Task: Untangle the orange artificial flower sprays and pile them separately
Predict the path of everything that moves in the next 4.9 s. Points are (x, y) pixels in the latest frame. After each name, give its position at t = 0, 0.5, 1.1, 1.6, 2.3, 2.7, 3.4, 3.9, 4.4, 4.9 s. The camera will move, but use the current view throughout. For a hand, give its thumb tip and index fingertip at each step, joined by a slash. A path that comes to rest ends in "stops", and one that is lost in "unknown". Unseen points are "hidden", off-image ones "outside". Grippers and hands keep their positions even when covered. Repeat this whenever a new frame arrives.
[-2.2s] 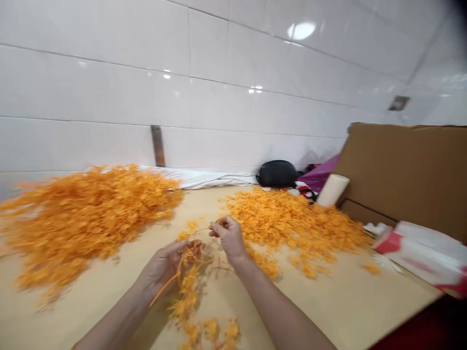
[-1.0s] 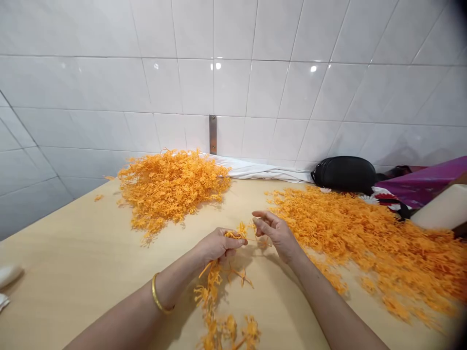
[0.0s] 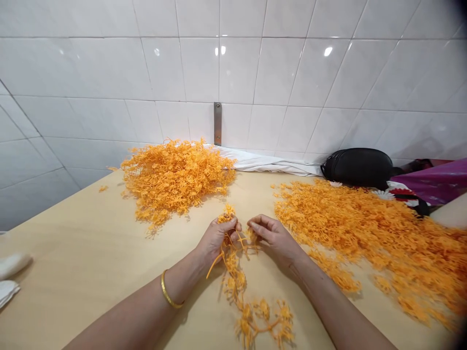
orange artificial flower spray: (234, 276) (236, 276) (232, 280) (218, 280) (220, 280) (223, 278) stops
left hand: (238, 218)/(238, 227) (239, 218)/(242, 227) (244, 222)/(235, 233) (248, 238)/(251, 242) (251, 229)/(244, 237) (245, 229)/(245, 235) (251, 236)/(251, 235) (249, 231)/(246, 236) (249, 229)/(242, 235) (250, 231)/(246, 235)
right hand: (253, 223)/(250, 228) (247, 230)/(245, 240) (247, 224)/(251, 233) (254, 216)/(249, 221) (260, 213)/(262, 225) (276, 208)/(276, 203) (256, 218)/(257, 225) (260, 214)/(266, 226) (258, 214)/(261, 225) (253, 218)/(255, 227)

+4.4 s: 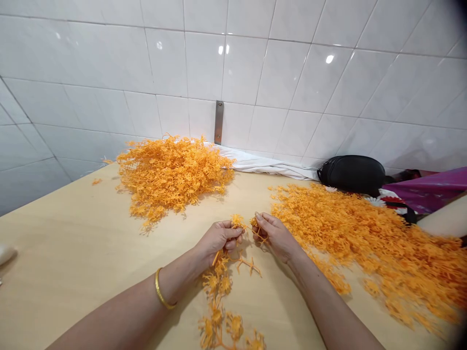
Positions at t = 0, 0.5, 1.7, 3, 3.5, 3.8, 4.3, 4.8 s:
orange artificial flower spray: (220, 276) (220, 277) (219, 284) (212, 283) (213, 278) (214, 280) (216, 279) (222, 270)
left hand: (247, 230)/(239, 235) (247, 231)/(243, 236) (255, 238)/(247, 246) (253, 246)/(241, 252) (248, 237)/(245, 243) (249, 240)/(242, 244) (249, 239)/(243, 243) (226, 210)/(239, 215)
right hand: (256, 214)/(259, 226) (251, 219)/(252, 228) (254, 218)/(259, 228) (247, 228)/(243, 225) (253, 221)/(259, 232) (245, 231)/(249, 234) (287, 202)/(287, 210) (297, 207)/(298, 216)

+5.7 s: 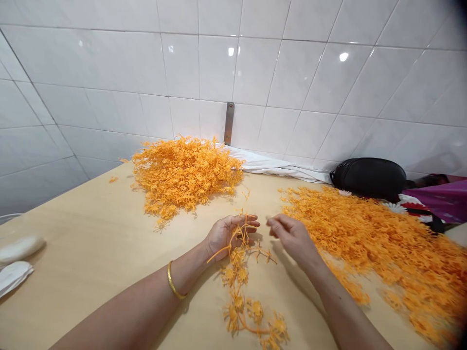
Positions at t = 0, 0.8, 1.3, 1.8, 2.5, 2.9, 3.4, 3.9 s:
orange artificial flower spray: (236, 270) (255, 266) (252, 265) (248, 268) (248, 280) (248, 262) (256, 255) (259, 246)
left hand: (243, 219)/(255, 219) (247, 222)/(250, 221) (254, 232)/(250, 229) (252, 231)/(255, 222) (253, 224)/(247, 230) (239, 210)/(243, 217) (240, 213)/(244, 208) (242, 217)/(247, 217)
right hand: (269, 221)/(266, 229) (258, 227)/(262, 232) (256, 229)/(255, 223) (252, 233)/(250, 235) (255, 242)/(257, 255) (308, 214)/(309, 209) (259, 232)/(259, 242) (270, 221)/(272, 232)

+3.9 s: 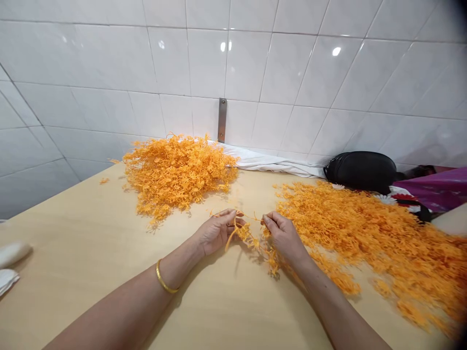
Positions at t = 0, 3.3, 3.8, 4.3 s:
orange artificial flower spray: (253, 242) (240, 223) (235, 222) (238, 225)
left hand: (236, 214)/(241, 214) (241, 232)/(238, 235) (235, 220)/(233, 226) (243, 238)/(243, 216)
right hand: (264, 217)/(266, 227) (252, 245)/(246, 244) (263, 227)/(258, 232) (256, 226)/(254, 231)

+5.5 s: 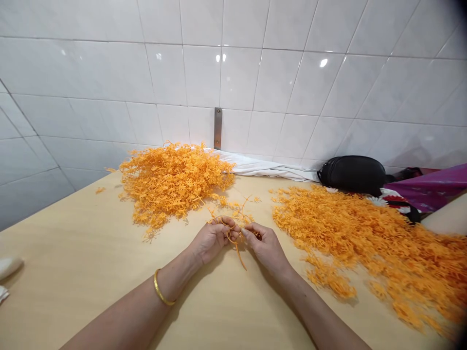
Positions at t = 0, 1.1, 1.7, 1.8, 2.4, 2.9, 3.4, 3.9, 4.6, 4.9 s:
orange artificial flower spray: (236, 224) (230, 224) (225, 231) (224, 230) (219, 231) (229, 221) (235, 243) (229, 237) (256, 237) (247, 245)
left hand: (232, 230)/(233, 224) (245, 226)/(235, 235) (225, 215)/(225, 224) (220, 212)/(222, 222) (218, 211)/(218, 219) (221, 210)/(221, 219) (226, 213)/(224, 223) (220, 211)/(220, 215) (231, 224)/(230, 248) (246, 221)/(243, 232)
right hand: (245, 229)/(241, 236) (243, 238)/(247, 249) (328, 239)/(324, 228) (301, 239)/(295, 230) (227, 232)/(227, 233) (253, 211)/(257, 221) (293, 201)/(298, 211) (248, 241)/(252, 240) (254, 224)/(259, 236) (244, 231)/(248, 241)

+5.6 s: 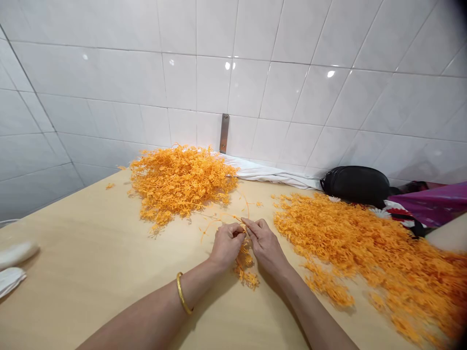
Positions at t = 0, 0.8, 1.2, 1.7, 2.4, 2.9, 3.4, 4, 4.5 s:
orange artificial flower spray: (244, 247) (242, 248) (243, 243) (241, 243) (244, 236) (249, 239) (236, 227) (241, 235) (242, 235)
left hand: (245, 237)/(245, 242) (252, 235)/(249, 243) (244, 225)/(244, 226) (244, 224)/(243, 223) (242, 222)/(238, 225) (248, 229)/(246, 229) (231, 217)/(230, 219) (240, 223)/(240, 229) (240, 223)/(240, 230)
right hand: (250, 230)/(240, 221) (245, 227)/(248, 236) (282, 217)/(287, 217) (263, 221)/(264, 227) (253, 228)/(256, 236) (254, 226)/(256, 234) (293, 215)/(298, 223) (266, 224)/(268, 227) (263, 222)/(258, 226)

